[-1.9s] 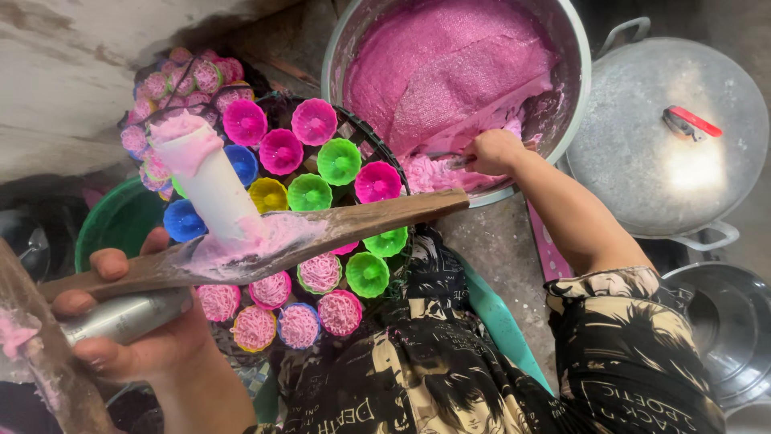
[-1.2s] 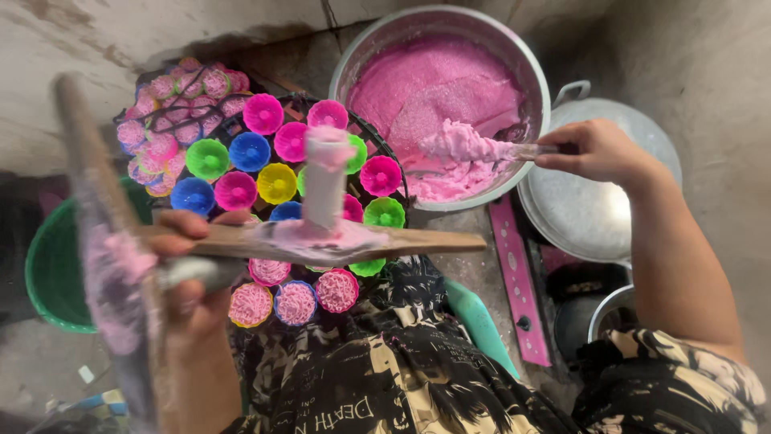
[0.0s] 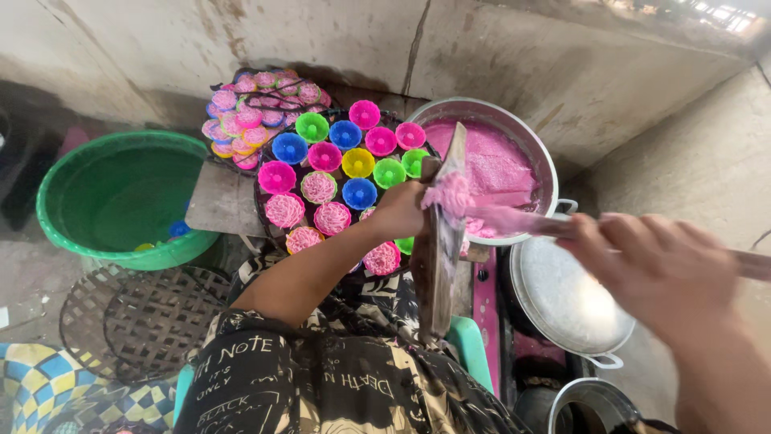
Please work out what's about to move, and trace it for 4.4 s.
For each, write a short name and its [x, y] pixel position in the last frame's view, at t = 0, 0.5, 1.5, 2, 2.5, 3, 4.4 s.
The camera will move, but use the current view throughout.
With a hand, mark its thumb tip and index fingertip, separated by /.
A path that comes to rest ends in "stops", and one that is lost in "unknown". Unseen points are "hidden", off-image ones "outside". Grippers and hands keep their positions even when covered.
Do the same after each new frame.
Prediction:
wooden press handle with metal cylinder: [446, 217] [482, 235] [467, 193] [465, 188] [444, 185] [383, 156] [373, 190]
wooden press handle with white plunger: [424, 247] [450, 259] [448, 222] [476, 269] [453, 257] [425, 224] [388, 166]
wooden-handled dough spatula: [560, 228] [588, 238] [539, 244] [541, 239] [520, 254] [550, 219] hidden
left hand: [437, 212]/[436, 201] [466, 243]/[467, 219] [467, 189]/[463, 169] [461, 192]/[454, 183] [442, 204]/[445, 185] [397, 157]/[406, 143] [373, 207]/[374, 183]
right hand: [576, 242]/[591, 228] [610, 246]/[641, 245] [553, 261]/[561, 255] [551, 253]/[562, 245] [534, 260]/[543, 250] [552, 230]/[566, 228] [389, 233]/[409, 151]

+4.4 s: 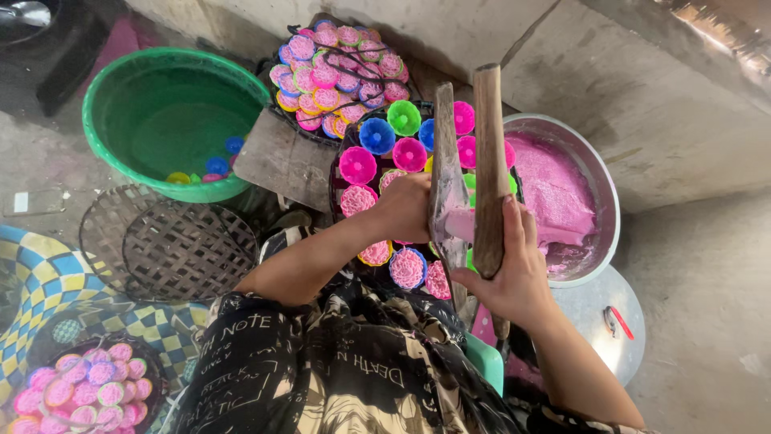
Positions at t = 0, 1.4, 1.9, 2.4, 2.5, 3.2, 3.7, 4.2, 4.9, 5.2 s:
wooden press handle with metal cylinder: [448, 211] [473, 195] [471, 206] [470, 205] [463, 207] [505, 192] [496, 178] [500, 185] [514, 177] [519, 181]
wooden press handle with white plunger: [487, 205] [509, 187] [502, 194] [500, 195] [493, 200] [532, 185] [516, 172] [523, 180] [535, 179] [545, 181]
left hand: [443, 229]/[451, 205] [424, 42]/[458, 54] [422, 58]/[465, 63] [424, 55]/[470, 61] [422, 59]/[467, 66] [457, 46]/[512, 47] [449, 33]/[502, 42] [457, 54]/[522, 66] [484, 165]/[463, 165] [475, 184]/[500, 145]
right hand: [463, 270]/[519, 200] [543, 237]/[513, 246] [534, 247]/[512, 259] [527, 252]/[514, 264] [523, 255]/[506, 268] [563, 226]/[541, 251] [544, 217]/[532, 238] [549, 230]/[532, 242] [536, 231]/[516, 237] [536, 245]/[513, 249]

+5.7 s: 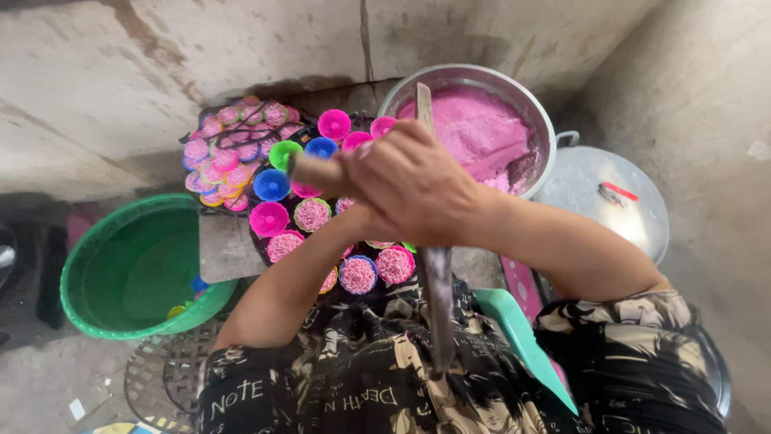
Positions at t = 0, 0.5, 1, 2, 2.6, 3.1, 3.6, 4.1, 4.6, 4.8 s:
wooden press handle with metal cylinder: [436, 253] [345, 230] [237, 218] [205, 225] [221, 208] [218, 206] [212, 209] [214, 201] [223, 197] [220, 188]
wooden press handle with white plunger: [361, 178] [579, 201] [362, 194] [316, 183] [324, 183] [323, 186] [326, 193] [326, 192] [331, 191] [333, 192]
wooden-handled dough spatula: hidden hidden hidden [523, 188] [498, 213] [471, 216] [481, 179] [453, 192] [485, 208] [489, 203]
left hand: [430, 211]/[426, 203] [358, 232]/[356, 219] [279, 230]/[270, 209] [240, 211]/[221, 201] [258, 201]/[234, 189] [253, 204]/[233, 192] [246, 211]/[228, 193] [247, 209]/[232, 190] [254, 206]/[242, 185] [250, 203]/[238, 185]
right hand: [366, 202]/[350, 146] [610, 143]/[663, 80] [470, 211]/[479, 188] [532, 192]/[532, 188] [506, 216]/[507, 214] [478, 220]/[476, 217] [484, 181]/[491, 188] [448, 211]/[458, 206] [496, 215]/[497, 213] [505, 206]/[497, 208]

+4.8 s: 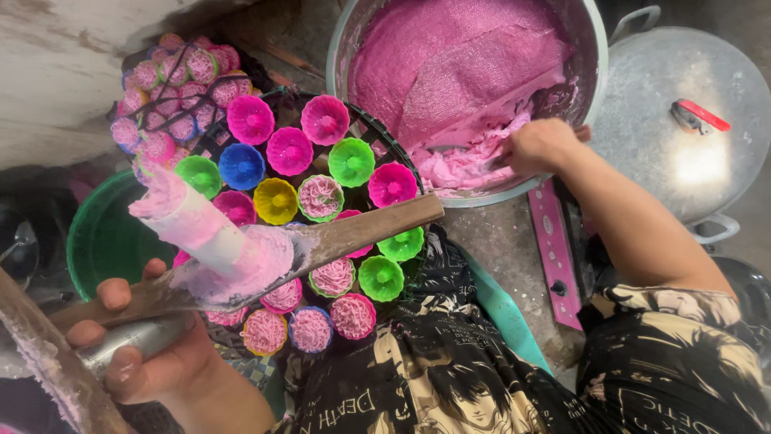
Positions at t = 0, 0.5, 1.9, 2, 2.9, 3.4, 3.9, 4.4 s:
wooden press handle with metal cylinder: [51, 362] [63, 356] [465, 163] [457, 152] [446, 150] [406, 139] [458, 175] [420, 137]
wooden press handle with white plunger: [247, 262] [258, 254] [452, 230] [451, 219] [440, 224] [467, 219] [447, 247] [471, 213]
wooden-handled dough spatula: [500, 157] [461, 150] [601, 175] [545, 219] [535, 253] [630, 200] [546, 225] [607, 267]
left hand: [113, 351]/[84, 334] [138, 334]/[103, 323] [447, 185]/[439, 167] [440, 177]/[432, 163] [413, 169]/[406, 155] [405, 149]/[403, 132] [445, 195]/[429, 172] [422, 152]/[413, 133]
right hand: [520, 163]/[511, 161] [474, 156]/[470, 152] [623, 191]/[634, 163] [538, 231]/[532, 207] [551, 266]/[552, 236] [637, 226]/[663, 181] [524, 250]/[560, 216] [604, 269]/[646, 252]

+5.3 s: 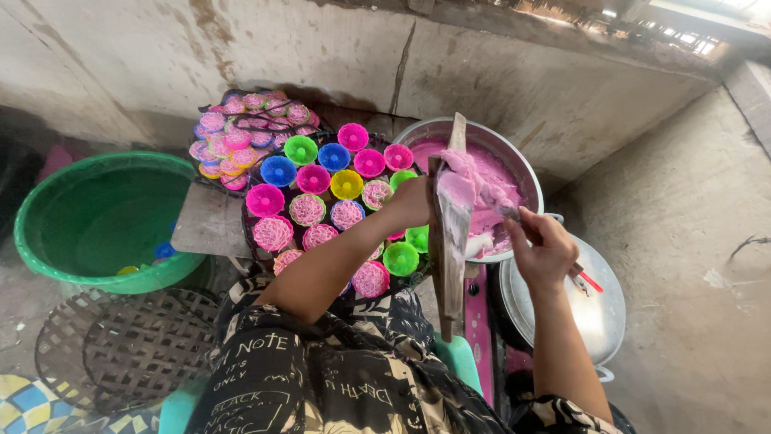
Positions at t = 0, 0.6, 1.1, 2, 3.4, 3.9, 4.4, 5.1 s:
wooden press handle with metal cylinder: [454, 205] [382, 121] [368, 212] [397, 183] [407, 184] [447, 176] [444, 195] [423, 201]
wooden press handle with white plunger: [443, 259] [460, 217] [479, 199] [468, 167] [434, 165] [487, 153] [484, 169] [445, 183]
left hand: [441, 205]/[439, 194] [421, 157]/[426, 133] [377, 230]/[387, 196] [375, 207]/[410, 140] [349, 77]/[377, 85] unknown
right hand: [511, 225]/[524, 216] [527, 235]/[505, 206] [461, 249]/[483, 177] [495, 257]/[426, 228] [482, 215]/[453, 210] [526, 213]/[479, 214] [543, 215]/[493, 244] [493, 223]/[478, 242]

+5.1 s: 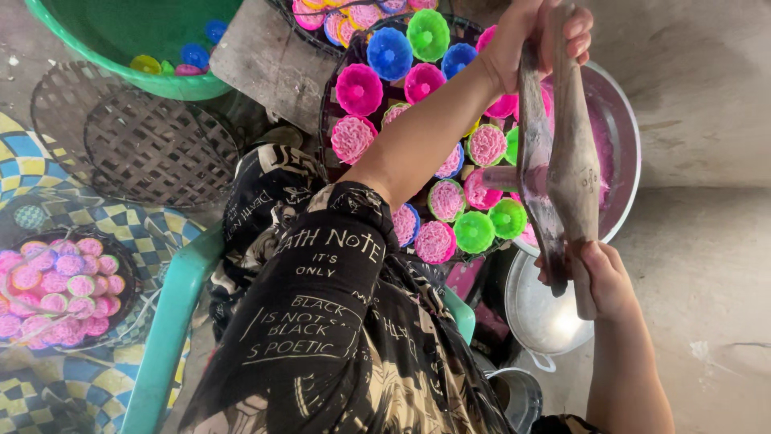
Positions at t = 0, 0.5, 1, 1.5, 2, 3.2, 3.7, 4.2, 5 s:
wooden press handle with metal cylinder: [534, 178] [528, 192] [555, 205] [425, 160] [270, 224] [405, 188] [513, 239] [466, 178] [278, 61]
wooden press handle with white plunger: [575, 175] [559, 183] [590, 195] [463, 160] [165, 148] [439, 187] [610, 291] [674, 287] [459, 89]
left hand: outside/[570, 30] outside/[567, 34] outside/[622, 19] [449, 186]/[460, 147] [116, 102]/[173, 74] [389, 207]/[377, 186] [466, 245]/[466, 238] [496, 221]/[524, 176] [330, 65]/[326, 32]
right hand: [591, 242]/[554, 243] [573, 254]/[549, 259] [600, 274]/[565, 271] [500, 211]/[516, 179] [508, 204]/[514, 189] [510, 200]/[547, 141] [564, 283]/[613, 260] [716, 404]/outside [486, 192]/[484, 215]

